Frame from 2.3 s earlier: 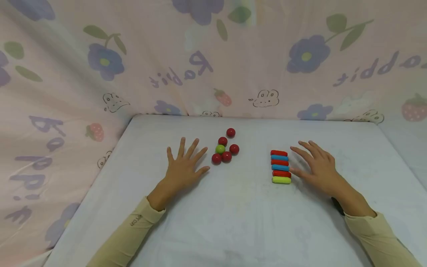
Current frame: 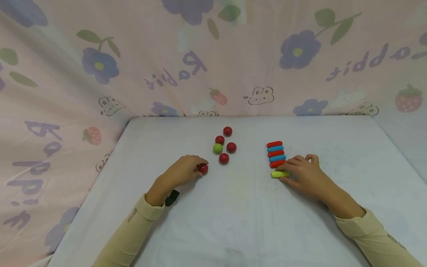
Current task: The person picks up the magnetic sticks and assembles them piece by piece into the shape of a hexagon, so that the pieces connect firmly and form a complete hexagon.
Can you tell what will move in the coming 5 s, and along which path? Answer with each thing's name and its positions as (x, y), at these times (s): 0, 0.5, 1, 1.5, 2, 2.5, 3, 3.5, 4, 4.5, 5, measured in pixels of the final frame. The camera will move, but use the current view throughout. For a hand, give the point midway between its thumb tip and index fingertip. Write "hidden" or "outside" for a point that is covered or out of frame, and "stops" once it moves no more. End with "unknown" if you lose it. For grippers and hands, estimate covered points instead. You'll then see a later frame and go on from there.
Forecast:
red magnetic ball: (203, 169) (207, 173) (207, 172) (208, 172) stops
yellow-green magnetic stick: (280, 174) (267, 174) (246, 171) (236, 170) (223, 171) (223, 173) stops
left hand: (206, 172) (210, 176) (209, 175) (211, 175) (212, 175) (214, 177) stops
right hand: (281, 177) (269, 179) (247, 174) (237, 173) (225, 173) (225, 176) (225, 177) (224, 176) (224, 174) (233, 160) (225, 162)

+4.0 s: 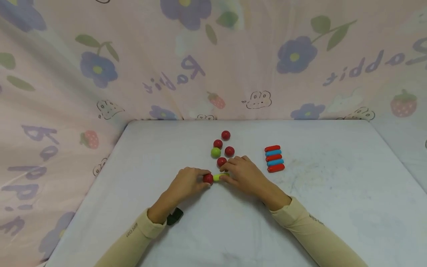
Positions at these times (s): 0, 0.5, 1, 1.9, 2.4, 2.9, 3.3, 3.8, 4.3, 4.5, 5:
red magnetic ball: (222, 162) (222, 162) (222, 162) (227, 164) (236, 172) (237, 175) (235, 176) stops
right hand: (222, 177) (231, 164) (223, 165) (229, 168) (237, 174) (238, 177) (236, 179) stops

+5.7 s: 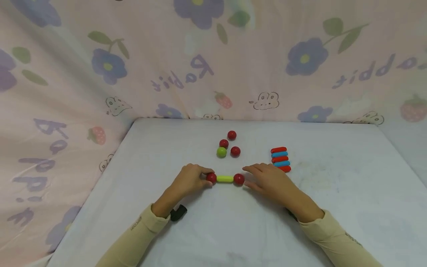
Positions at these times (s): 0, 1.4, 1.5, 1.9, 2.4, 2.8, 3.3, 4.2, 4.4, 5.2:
red magnetic ball: (211, 178) (213, 184) (213, 184) (214, 186) (211, 184) (209, 181) (209, 180) (210, 181) (211, 181) (213, 196)
red magnetic ball: (239, 179) (239, 176) (239, 176) (239, 176) (235, 172) (233, 171) (233, 169) (233, 169) (233, 169) (228, 172)
red magnetic stick: (284, 169) (283, 173) (283, 173) (282, 174) (272, 172) (258, 171) (249, 172) (246, 172) (246, 172) (240, 172)
left hand: (215, 179) (216, 185) (215, 186) (217, 187) (214, 185) (212, 182) (212, 182) (213, 183) (214, 184) (228, 174)
right hand: (249, 177) (286, 176) (286, 177) (285, 177) (274, 175) (259, 175) (250, 175) (246, 175) (246, 176) (242, 173)

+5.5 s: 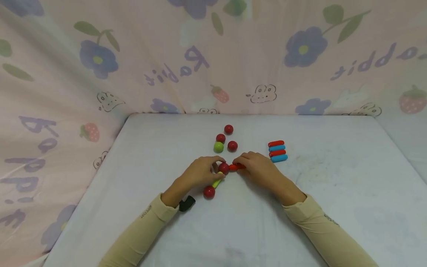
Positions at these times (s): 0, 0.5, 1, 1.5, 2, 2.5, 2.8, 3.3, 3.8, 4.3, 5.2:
red magnetic ball: (232, 146) (232, 146) (232, 146) (232, 146) (232, 146) (232, 146) (232, 147) (232, 149) (233, 149) (233, 151) (241, 157)
red magnetic stick: (237, 168) (236, 168) (235, 168) (232, 167) (230, 166) stops
right hand: (238, 169) (237, 171) (236, 171) (239, 169) (242, 165) (238, 147) (234, 147) (234, 151) (234, 152) (234, 153) (242, 159)

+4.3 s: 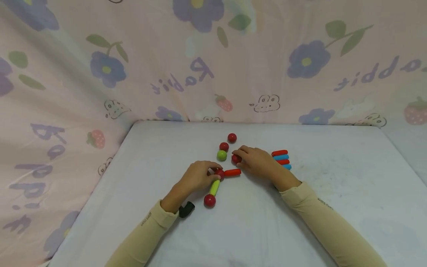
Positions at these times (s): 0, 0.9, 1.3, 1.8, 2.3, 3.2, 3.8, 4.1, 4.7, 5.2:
red magnetic ball: (209, 201) (212, 201) (212, 201) (213, 202) (220, 208) (230, 212) (232, 211) (232, 211) (253, 218) (253, 223)
red magnetic ball: (220, 174) (219, 173) (219, 173) (218, 173) (215, 179) (217, 184) (217, 184) (217, 184) (226, 199) (223, 207)
red magnetic ball: (236, 159) (244, 165) (244, 167) (243, 167) (236, 165) (232, 165) (231, 164) (231, 165) (229, 172) (223, 178)
yellow-green magnetic stick: (215, 188) (216, 187) (216, 187) (216, 188) (217, 193) (223, 198) (224, 198) (224, 197) (239, 209) (238, 215)
red magnetic stick: (232, 173) (232, 172) (232, 171) (230, 172) (226, 172) (225, 174) (225, 174) (225, 174) (228, 184) (223, 192)
blue magnetic stick: (287, 167) (287, 167) (287, 167) (285, 169) (283, 170) (276, 172) (254, 167) (244, 167) (242, 170) (235, 175)
left hand: (223, 175) (223, 175) (224, 175) (223, 175) (220, 181) (220, 187) (220, 187) (220, 187) (228, 197) (225, 181)
right hand: (238, 161) (245, 167) (246, 170) (257, 170) (287, 173) (279, 173) (256, 169) (247, 169) (243, 173) (241, 176)

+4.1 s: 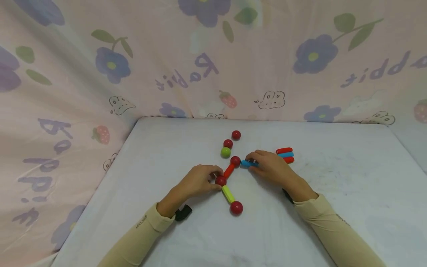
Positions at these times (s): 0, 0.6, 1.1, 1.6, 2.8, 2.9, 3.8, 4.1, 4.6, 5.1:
red magnetic ball: (236, 208) (257, 216) (257, 220) (257, 211) (256, 207) stops
red magnetic ball: (221, 181) (230, 195) (227, 204) (225, 202) stops
red magnetic ball: (235, 162) (233, 169) (227, 175) (220, 174) stops
yellow-green magnetic stick: (228, 194) (243, 206) (242, 212) (241, 207) (240, 205) stops
red magnetic stick: (229, 171) (232, 181) (227, 189) (222, 187) stops
blue magnetic stick: (249, 164) (246, 167) (239, 172) (231, 168) (229, 166) stops
left hand: (224, 184) (232, 194) (229, 178) (223, 176) (220, 175) stops
right hand: (251, 166) (247, 170) (245, 173) (249, 171) (238, 137) (237, 136) (238, 138) (240, 138) (242, 139) (244, 140)

